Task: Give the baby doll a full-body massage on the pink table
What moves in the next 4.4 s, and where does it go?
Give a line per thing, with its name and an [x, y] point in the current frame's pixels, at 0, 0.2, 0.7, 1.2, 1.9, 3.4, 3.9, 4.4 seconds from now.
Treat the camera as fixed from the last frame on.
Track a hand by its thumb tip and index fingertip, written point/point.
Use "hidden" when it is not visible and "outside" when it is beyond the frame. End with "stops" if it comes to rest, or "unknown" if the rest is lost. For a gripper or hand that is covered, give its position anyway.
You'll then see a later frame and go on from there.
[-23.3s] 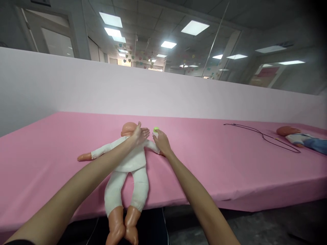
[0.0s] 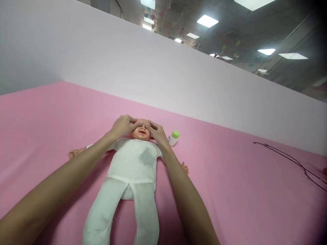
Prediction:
right hand: [146, 122]/[144, 122] [149, 120]/[144, 124] [149, 120]/[145, 123] [143, 139]/[142, 120] [146, 140]/[147, 119] [179, 161]/[181, 157] [180, 164]/[186, 164] [154, 168]/[150, 165]

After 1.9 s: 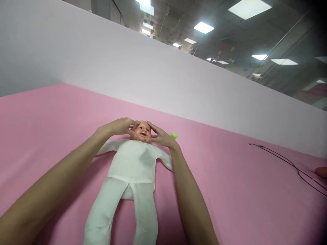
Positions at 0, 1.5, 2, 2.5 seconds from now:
left hand: [138, 137]/[139, 132] [96, 155]/[97, 147] [97, 139]/[95, 135] [125, 160]/[133, 159]
right hand: [145, 141]/[146, 121] [177, 161]/[179, 158] [179, 165]/[185, 164] [153, 168]/[150, 165]

